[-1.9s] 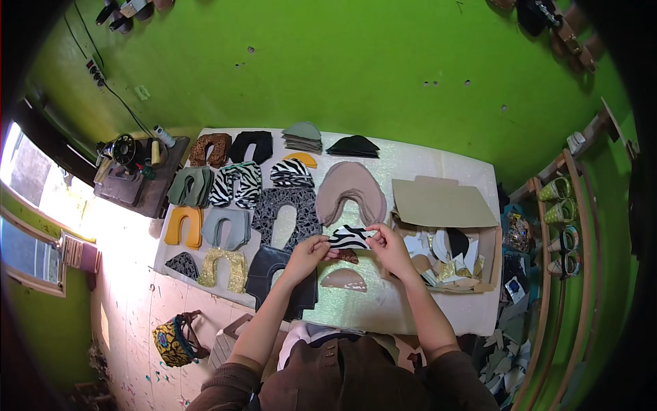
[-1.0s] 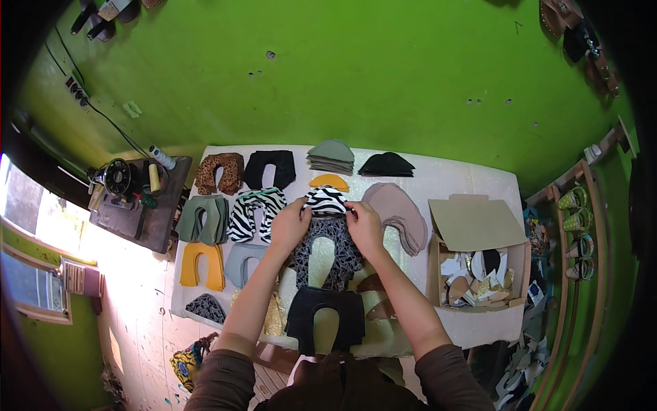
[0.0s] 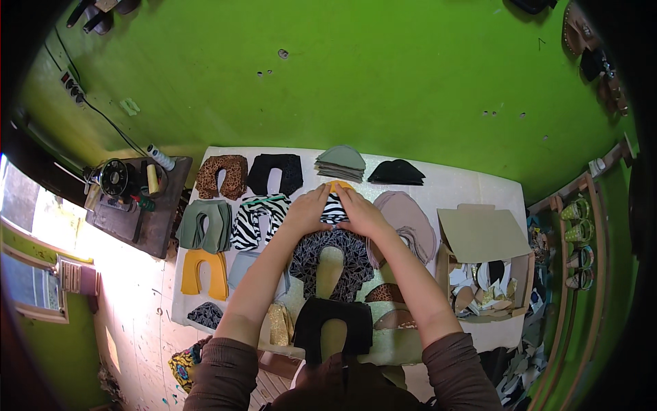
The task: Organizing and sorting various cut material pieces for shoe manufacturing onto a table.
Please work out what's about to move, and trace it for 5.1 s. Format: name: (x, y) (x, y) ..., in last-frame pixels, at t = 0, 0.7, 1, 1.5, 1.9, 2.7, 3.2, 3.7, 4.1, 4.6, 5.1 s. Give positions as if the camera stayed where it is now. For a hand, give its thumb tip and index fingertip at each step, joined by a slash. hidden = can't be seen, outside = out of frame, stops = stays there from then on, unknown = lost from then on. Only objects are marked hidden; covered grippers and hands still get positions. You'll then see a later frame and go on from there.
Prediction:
left hand: (330, 228)/(329, 186) (329, 222)/(328, 191) (326, 233)/(327, 211) (378, 268)/(379, 249) (436, 285)/(437, 271) (458, 286)/(454, 275) (449, 280)/(446, 260) (449, 299)/(448, 275) (454, 300)/(451, 285) (465, 282)/(471, 256) (456, 306)/(479, 271)
right hand: (341, 223)/(339, 185) (340, 223)/(346, 191) (342, 232)/(347, 204) (383, 267)/(387, 243) (441, 282)/(438, 267) (465, 274)/(477, 254) (464, 281)/(453, 268) (490, 279)/(485, 269) (468, 302)/(464, 281) (492, 273)/(493, 261) (476, 291)/(467, 279)

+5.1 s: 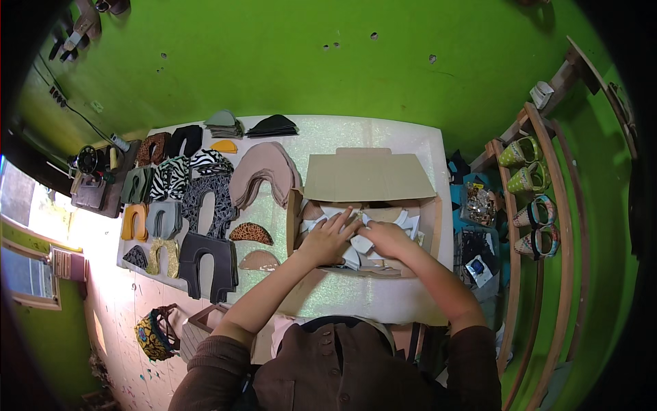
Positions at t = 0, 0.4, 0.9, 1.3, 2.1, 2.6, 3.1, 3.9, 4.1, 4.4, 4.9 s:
gold glitter U-shaped piece: hidden (364, 225) (348, 218) (352, 215) (375, 215) (353, 229) (350, 227) (330, 228) (279, 230) (218, 238) (183, 254)
left hand: (341, 259)/(360, 217) (360, 243)/(351, 207) (338, 217)/(334, 205) (346, 215)/(346, 212) (335, 224)/(334, 197) (350, 240)/(350, 221) (348, 238)/(351, 216) (299, 236)/(301, 226) (256, 235)/(259, 229) (202, 244)/(206, 240) (168, 257)/(171, 253)
right hand: (375, 246)/(360, 232) (367, 230)/(360, 208) (379, 223)/(375, 193) (358, 222)/(362, 211) (377, 210)/(374, 202) (366, 229)/(355, 218) (363, 230)/(357, 222) (358, 212)/(352, 211) (305, 225)/(297, 220) (238, 236)/(234, 227) (198, 254)/(199, 256)

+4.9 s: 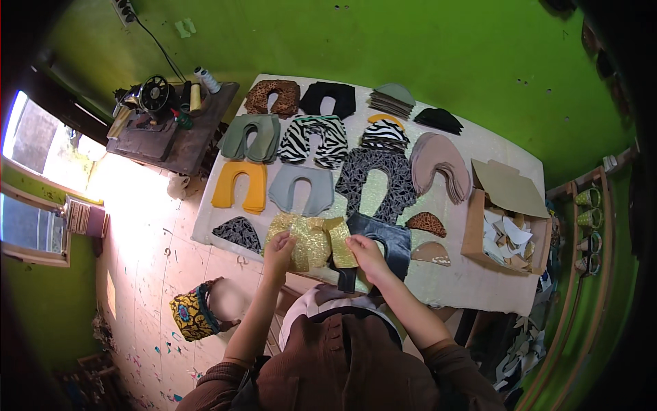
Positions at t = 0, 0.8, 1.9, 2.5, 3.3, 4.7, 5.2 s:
gold glitter U-shaped piece: (322, 236) (298, 235) (298, 231) (291, 230) stops
left hand: (293, 238)/(292, 233) (275, 232)/(274, 222) (299, 244)/(294, 223) (319, 243)/(320, 223) (449, 253)/(462, 235) (509, 234)/(511, 224) (503, 220)/(499, 212)
right hand: (347, 239)/(343, 241) (318, 259)/(319, 243) (304, 256)/(308, 230) (326, 259)/(326, 250) (455, 256)/(456, 253) (513, 236)/(510, 228) (507, 244)/(507, 227)

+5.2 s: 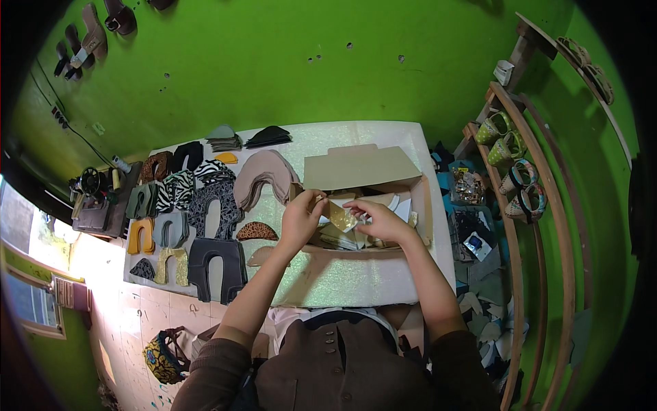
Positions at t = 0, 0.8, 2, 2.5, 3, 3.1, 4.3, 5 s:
gold glitter U-shaped piece: (340, 215) (348, 214) (356, 215) (362, 216) (355, 212) (356, 212) (351, 209) (358, 216)
left hand: (324, 202)/(321, 196) (340, 209)/(336, 207) (347, 223)/(346, 211) (349, 231)/(347, 215) (342, 219)/(335, 212) (344, 219)/(335, 213) (345, 205)/(344, 189) (334, 202)/(336, 183)
right hand: (354, 226)/(346, 208) (354, 220)/(351, 214) (362, 205)/(353, 195) (358, 215)/(354, 203) (361, 200)/(362, 195) (362, 198)/(362, 194) (359, 195)/(356, 190) (363, 203)/(357, 195)

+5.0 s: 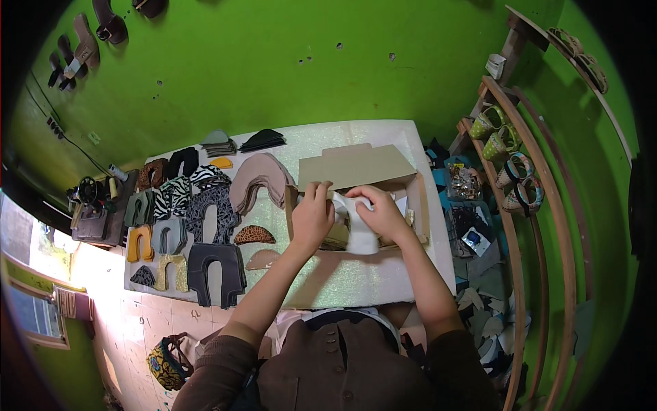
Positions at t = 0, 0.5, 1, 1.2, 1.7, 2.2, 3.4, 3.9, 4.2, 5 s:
gold glitter U-shaped piece: (354, 216) (347, 210) (327, 201) (316, 211) (250, 234) (209, 261) (182, 270) (165, 266) (171, 268) (171, 268)
left hand: (330, 203)/(331, 184) (339, 215)/(336, 184) (321, 211)/(331, 198) (308, 211)/(319, 205) (236, 224)/(245, 221) (191, 275)/(199, 267) (169, 275)/(169, 268) (182, 270)/(181, 260) (243, 266)/(241, 251) (325, 236)/(326, 225)
right hand: (359, 203)/(352, 195) (353, 198)/(354, 193) (336, 213)/(342, 177) (327, 215)/(327, 190) (263, 224)/(261, 219) (219, 246)/(216, 245) (197, 269)/(196, 260) (207, 269)/(203, 258) (252, 267)/(247, 249) (352, 225)/(358, 211)

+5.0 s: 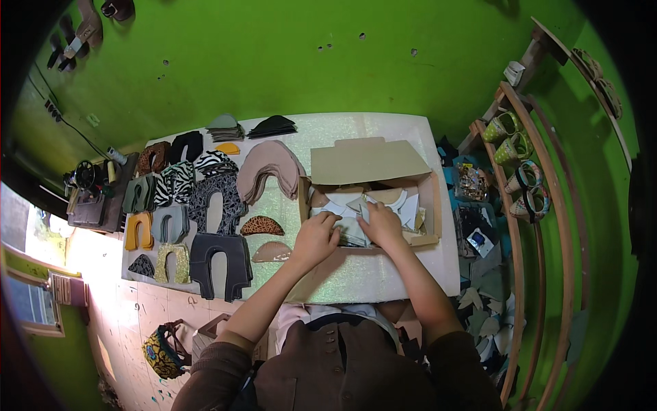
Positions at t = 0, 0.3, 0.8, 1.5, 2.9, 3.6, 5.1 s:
white half-round piece: hidden (357, 205) (359, 207) (349, 205) (286, 276) hidden hidden
white half-round piece: hidden hidden hidden hidden hidden (336, 229) (313, 240)
left hand: (337, 230)/(338, 219) (340, 227)/(340, 217) (359, 219)/(351, 206) (327, 208)/(329, 206) (271, 279)/(270, 278) (313, 250)/(312, 243) (297, 244)/(295, 237)
right hand: (362, 219)/(369, 205) (368, 211)/(369, 200) (366, 215)/(372, 213) (372, 208)/(376, 209) (299, 283)/(295, 277) (337, 239)/(338, 230) (329, 244)/(328, 238)

